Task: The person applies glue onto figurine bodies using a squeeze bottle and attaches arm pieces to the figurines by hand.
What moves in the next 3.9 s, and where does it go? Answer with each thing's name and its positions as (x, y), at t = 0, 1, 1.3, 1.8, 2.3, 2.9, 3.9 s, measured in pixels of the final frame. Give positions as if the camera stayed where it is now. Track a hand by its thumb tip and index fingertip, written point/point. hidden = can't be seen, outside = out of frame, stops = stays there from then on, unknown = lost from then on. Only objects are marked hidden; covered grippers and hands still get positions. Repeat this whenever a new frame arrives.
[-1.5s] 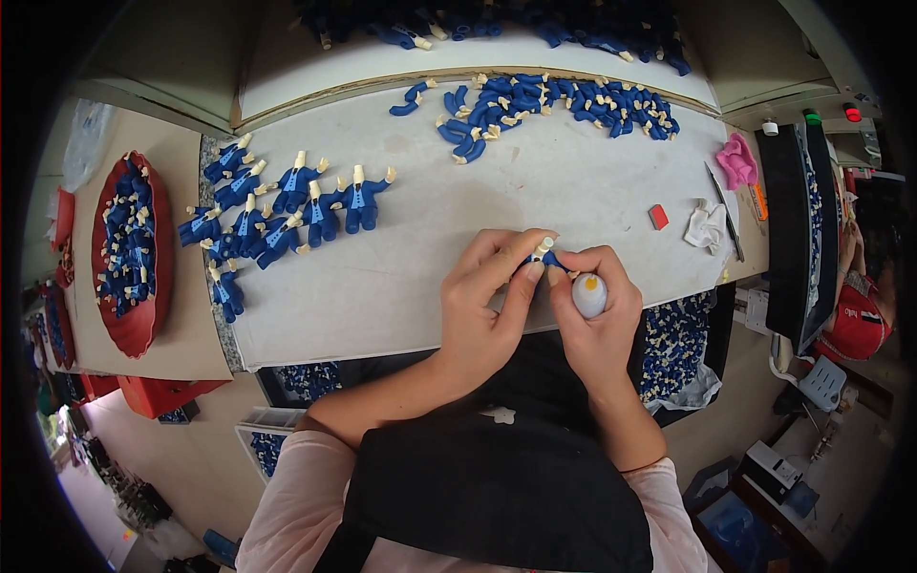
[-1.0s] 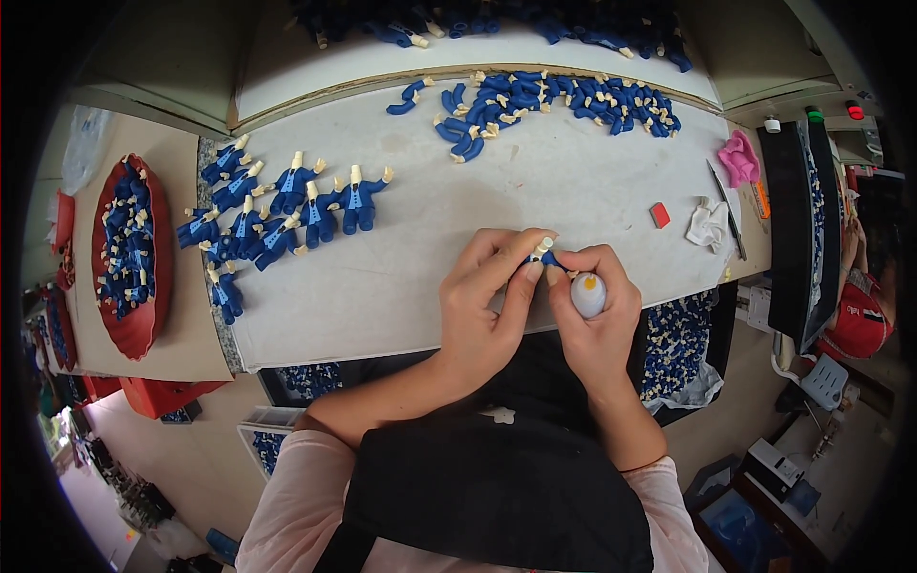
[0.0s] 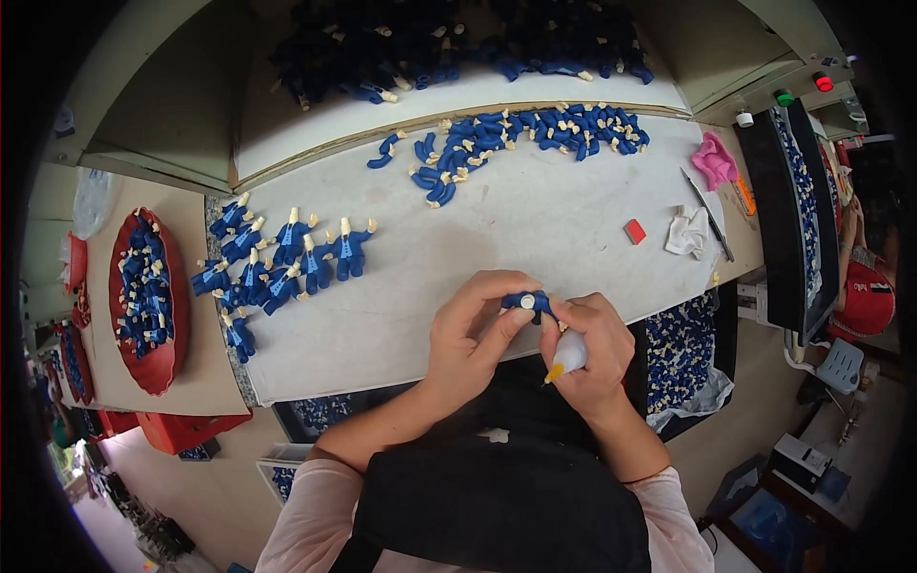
translucent glue squeeze bottle with yellow nozzle: (569, 354) (603, 364) (607, 377) (630, 356) (628, 351) (592, 357) (573, 391)
blue figurine with two arms: (529, 304) (564, 316) (570, 321) (556, 326) (558, 327) (551, 321) (550, 331)
left hand: (523, 313)/(532, 294) (545, 320)/(555, 299) (549, 332)/(563, 330) (545, 316)/(559, 279) (541, 318)/(560, 280) (533, 319)/(536, 286) (526, 320)/(557, 297)
right hand: (547, 313)/(558, 305) (568, 324)/(586, 313) (564, 342)/(591, 327) (572, 352)/(609, 309) (574, 341)/(600, 310) (543, 342)/(567, 307) (548, 343)/(561, 323)

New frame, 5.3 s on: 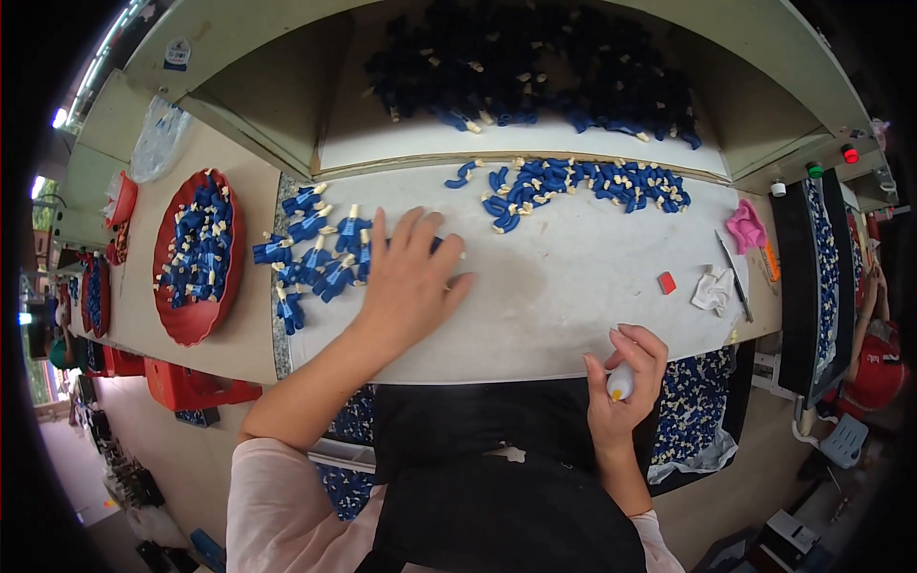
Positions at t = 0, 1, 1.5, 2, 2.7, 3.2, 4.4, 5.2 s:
translucent glue squeeze bottle with yellow nozzle: (620, 382) (633, 366) (641, 360) (686, 377) (645, 421) (641, 421) (630, 419) (634, 419)
blue figurine with two arms: (434, 246) hidden hidden (392, 214) stops
blue figurine body with cream neck peg: hidden hidden hidden (572, 295) (584, 328) (591, 351) (581, 333) (590, 350)
left hand: (462, 271)/(451, 246) (535, 75)/(529, 59) (549, 50)/(546, 38) (561, 284)/(575, 245) unknown
right hand: (583, 354)/(615, 333) (605, 355)/(647, 314) (618, 363)/(643, 334) (664, 383)/(698, 367) (604, 430)/(665, 417) (602, 427)/(665, 415) (592, 424)/(649, 413) (597, 424)/(654, 411)

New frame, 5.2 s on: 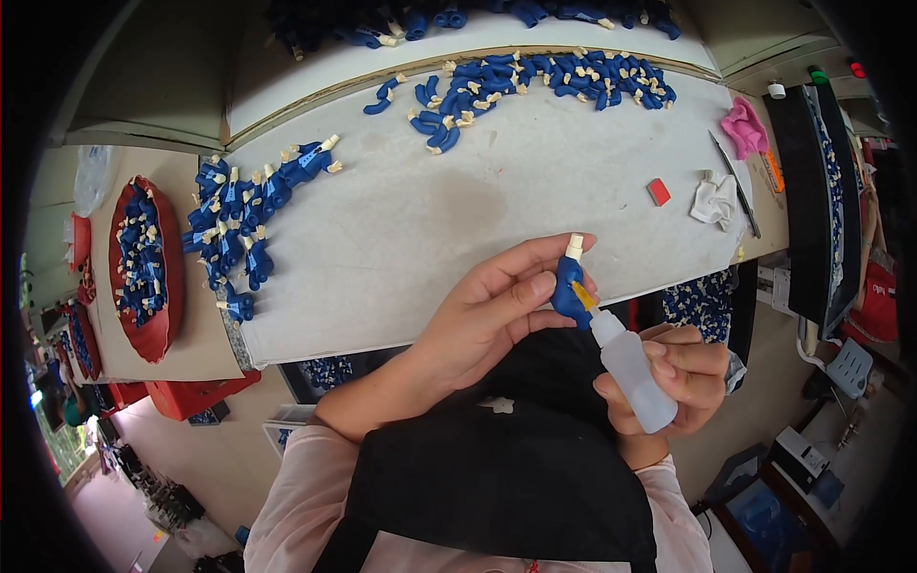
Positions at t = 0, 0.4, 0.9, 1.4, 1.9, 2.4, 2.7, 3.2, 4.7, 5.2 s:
translucent glue squeeze bottle with yellow nozzle: (633, 375) (636, 373) (626, 374) (662, 364) (612, 110) (643, 166) (652, 280) (643, 333) (610, 352) (568, 364)
blue figurine body with cream neck peg: (570, 286) (572, 287) (567, 288) (546, 266) (426, 221) (479, 235) (528, 255) (557, 283) (548, 280) (525, 271)
small blue figurine arm piece: hidden hidden hidden hidden hidden (589, 151) (582, 253) (574, 284) (562, 282) (547, 289)
left hand: (550, 273)/(580, 240) (549, 274)/(578, 242) (548, 282)/(580, 246) (526, 262)/(551, 224) (400, 225)/(423, 178) (447, 234)/(471, 190) (504, 250)/(529, 212) (536, 279)/(557, 239) (540, 291)/(553, 236) (530, 291)/(539, 241)
right hand: (587, 382)/(658, 365) (591, 380)/(661, 365) (585, 379)/(648, 368) (616, 373)/(687, 350) (598, 113)/(606, 94) (599, 161)/(607, 152) (578, 270)/(593, 248) (579, 297)/(589, 282) (569, 291)/(574, 278) (549, 304)/(550, 285)

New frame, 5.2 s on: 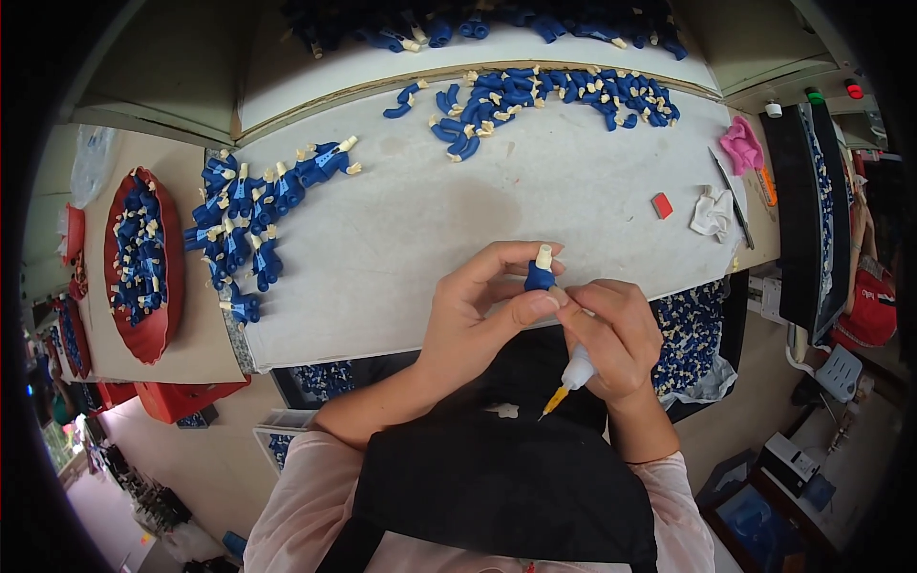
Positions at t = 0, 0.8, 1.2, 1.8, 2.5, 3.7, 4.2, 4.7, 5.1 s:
translucent glue squeeze bottle with yellow nozzle: (580, 367) (593, 378) (590, 376) (588, 376) (602, 362) (658, 375) (623, 383) (621, 380) (604, 379)
blue figurine body with cream neck peg: (540, 278) (551, 299) (547, 300) (547, 300) (558, 297) (547, 306) (545, 309) (546, 310) (545, 301)
small blue figurine arm piece: (561, 295) (538, 306) (536, 307) (536, 308) (553, 308) hidden hidden hidden hidden
left hand: (547, 296)/(553, 249) (522, 277)/(561, 257) (524, 279)/(555, 264) (523, 276)/(556, 264) (531, 284)/(561, 255) (529, 287)/(566, 259) (532, 289)/(563, 261) (536, 288)/(563, 261) (538, 284)/(556, 252)
right hand: (561, 310)/(565, 291) (547, 334)/(575, 320) (547, 330)/(569, 319) (542, 328)/(567, 318) (553, 319)/(583, 313) (604, 391)/(680, 358) (578, 396)/(641, 377) (568, 392)/(636, 377) (560, 383)/(618, 378)

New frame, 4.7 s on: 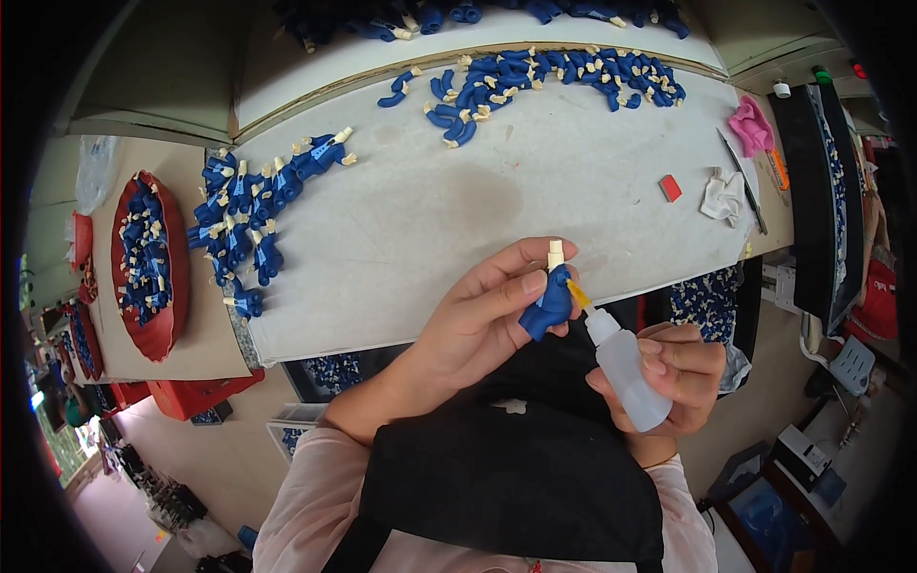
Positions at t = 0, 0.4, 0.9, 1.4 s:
left hand: (538, 275)/(567, 247) (539, 271)/(559, 238) (536, 272)/(559, 240) (536, 270)/(550, 237)
right hand: (573, 385)/(643, 369) (565, 375)/(624, 370) stops

